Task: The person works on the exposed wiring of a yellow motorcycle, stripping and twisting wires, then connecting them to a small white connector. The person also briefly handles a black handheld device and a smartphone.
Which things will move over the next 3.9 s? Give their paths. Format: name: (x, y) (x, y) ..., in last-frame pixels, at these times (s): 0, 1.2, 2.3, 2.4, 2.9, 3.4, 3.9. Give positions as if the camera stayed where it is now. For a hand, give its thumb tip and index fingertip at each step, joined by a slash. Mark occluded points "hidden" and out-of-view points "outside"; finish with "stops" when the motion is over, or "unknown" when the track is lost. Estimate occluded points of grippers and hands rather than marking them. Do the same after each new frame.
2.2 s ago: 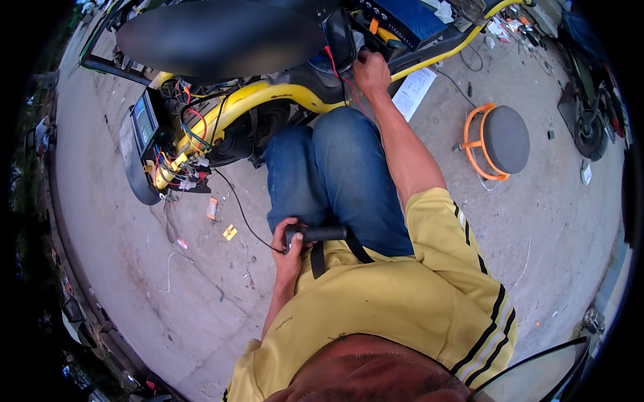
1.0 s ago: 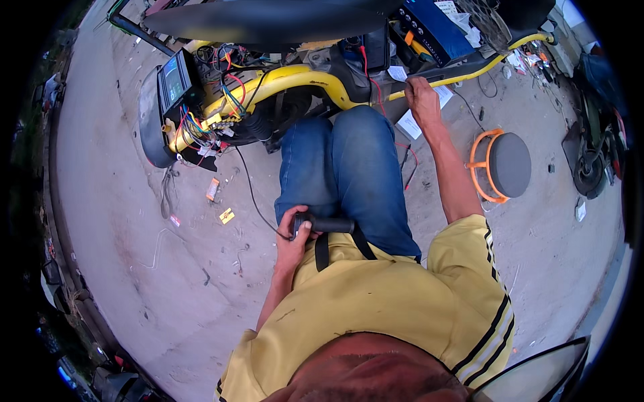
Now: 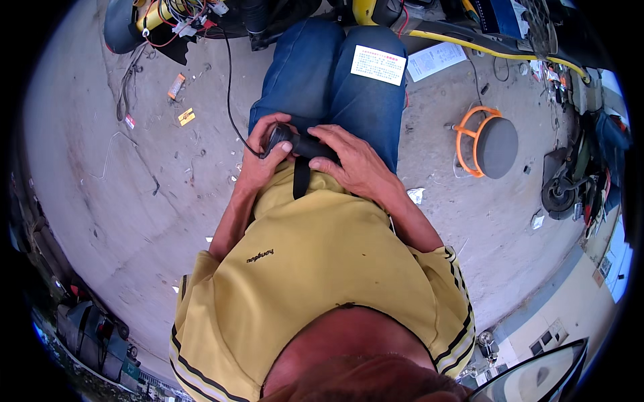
black throttle grip with cable: (302, 145) (289, 132) stops
left hand: (290, 143)/(287, 118) (279, 122)/(285, 107) (278, 120)/(283, 103) unknown
right hand: (316, 158)/(319, 132) (292, 148)/(297, 124) stops

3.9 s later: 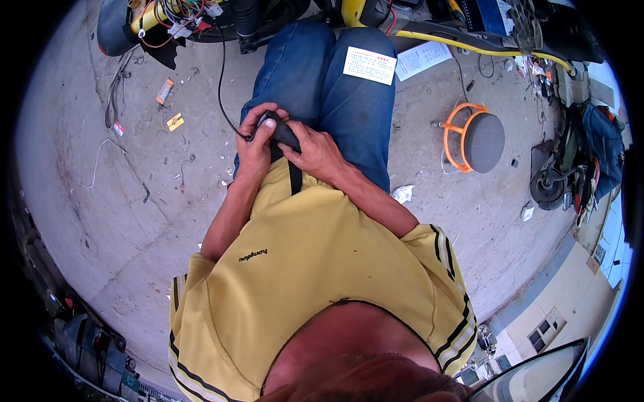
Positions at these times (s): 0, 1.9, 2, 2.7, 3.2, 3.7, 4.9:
thin red wire with ring terminal: (152, 45) (152, 45) (152, 45) (152, 45) (152, 45) (164, 24) (161, 23)
multicolored wire bundle with white connectors: (182, 15) (182, 15) (182, 15) (182, 15) (182, 15) outside outside
left hand: (270, 122)/(274, 105) (275, 122)/(278, 106) (276, 121)/(279, 106) (284, 142)/(264, 114) (139, 42)/(147, 41) (162, 19)/(165, 29) (165, 25)/(168, 5)
right hand: (282, 147)/(287, 123) (285, 146)/(290, 122) (286, 146)/(291, 122) (313, 124)/(316, 105) (166, 59)/(161, 34) (167, 46)/(169, 27) (167, 28)/(172, 18)

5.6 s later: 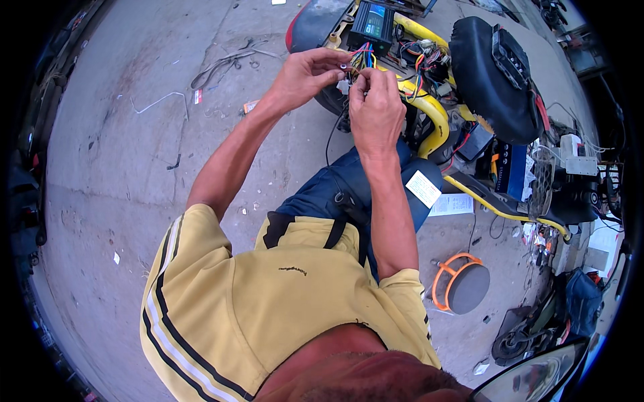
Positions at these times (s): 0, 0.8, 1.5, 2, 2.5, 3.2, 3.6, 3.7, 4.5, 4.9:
left hand: (341, 74)/(348, 57) (338, 70)/(330, 71) (342, 69)/(342, 77) (344, 84)/(344, 68) (345, 80)/(347, 69) (340, 78)/(338, 79) (339, 82)/(340, 78) (339, 80)/(339, 75) (332, 67)/(328, 61) (328, 61)/(321, 56)
right hand: (358, 79)/(365, 76) (353, 81)/(354, 75) (355, 84)/(359, 80) (360, 84)/(365, 81) (353, 83)/(359, 80) (347, 82)/(351, 78) (350, 80)/(353, 77) (351, 81)/(354, 78) (374, 162)/(389, 142) (342, 220)/(357, 201)

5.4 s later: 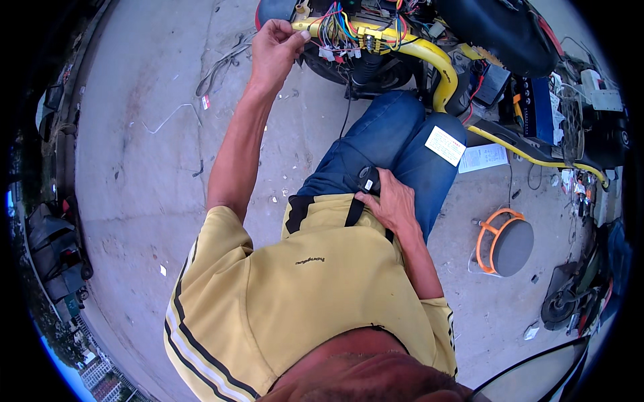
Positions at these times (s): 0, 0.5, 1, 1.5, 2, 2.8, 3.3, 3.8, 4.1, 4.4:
left hand: (308, 34)/(292, 33) (306, 34)/(289, 33) (307, 35)/(289, 35) (307, 35)/(288, 36) (306, 36)/(284, 38) (306, 38)/(284, 39) (297, 39)/(278, 44) (299, 38)/(280, 41) (301, 38)/(282, 41) (316, 40)/(296, 41)
right hand: (358, 192)/(377, 172) (365, 180)/(372, 179) (363, 180)/(370, 179) (362, 179)/(370, 179) (360, 179)/(368, 185) (359, 177)/(368, 186) (357, 174)/(363, 183) (357, 173)/(363, 182) (359, 170)/(364, 181) (362, 172)/(369, 181)

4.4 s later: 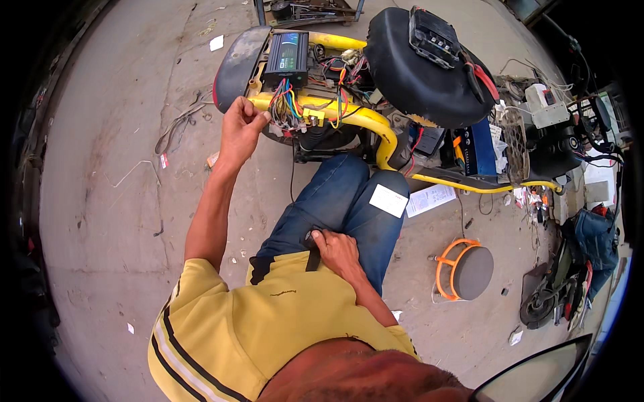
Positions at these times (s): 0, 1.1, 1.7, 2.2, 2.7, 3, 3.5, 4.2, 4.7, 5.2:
black throttle grip with cable: (315, 239) (335, 245) (332, 246) stops
small white printed card: (388, 201) (388, 201) (401, 195) (437, 154) (439, 147) (441, 141) hidden hidden hidden hidden
black smartphone: (430, 140) (430, 140) (430, 140) (430, 140) (430, 140) (430, 140) (430, 139) (434, 168) (383, 184) (373, 173)
left hand: (268, 113)/(249, 115) (302, 218)/(298, 198) (318, 249)/(330, 235) (316, 249)/(326, 236) (320, 251)/(327, 237) (322, 252)/(329, 237) (323, 255)/(331, 237) (386, 165)/(395, 166) (369, 163)/(382, 160) (356, 160)/(365, 155)
right hand: (315, 233)/(322, 240) (389, 218)/(410, 203) (410, 206)/(417, 200) (435, 164)/(441, 164) (436, 155)/(442, 153) (431, 143)/(436, 143) (438, 141)/(441, 143) (435, 191)/(432, 180) (399, 198)/(393, 182) (380, 180)/(374, 168)

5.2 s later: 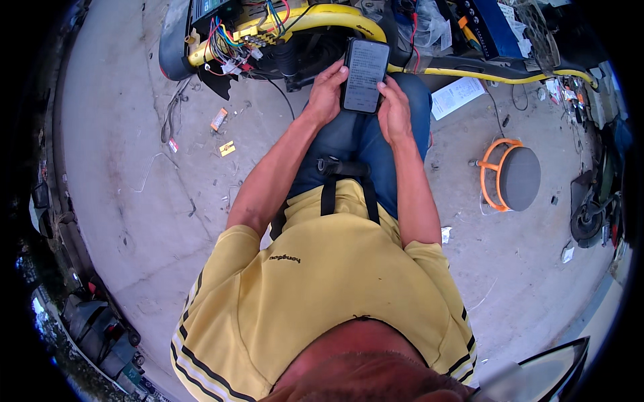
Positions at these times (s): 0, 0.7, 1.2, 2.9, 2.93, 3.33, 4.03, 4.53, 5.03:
black throttle grip with cable: (342, 167) (342, 167) (342, 167) (352, 170) (352, 170) (351, 172) (130, 44) (176, 23) (178, 19)
black smartphone: (365, 75) (367, 79) (366, 79) (379, 82) (379, 83) (385, 84) stops
left hand: (346, 68)/(357, 60) (348, 72)/(357, 65) (347, 72)/(357, 64) (345, 172)/(353, 150) (344, 172)/(352, 151) (332, 177)/(341, 165) (116, 70)/(124, 56) (164, 21)/(163, 26) (172, 23)/(166, 22)
right hand: (381, 83)/(372, 72) (373, 94)/(373, 77) (374, 87)/(373, 77) (396, 88)/(388, 76) (397, 88)/(389, 77) (402, 89)/(395, 77) (405, 91)/(399, 78) stops

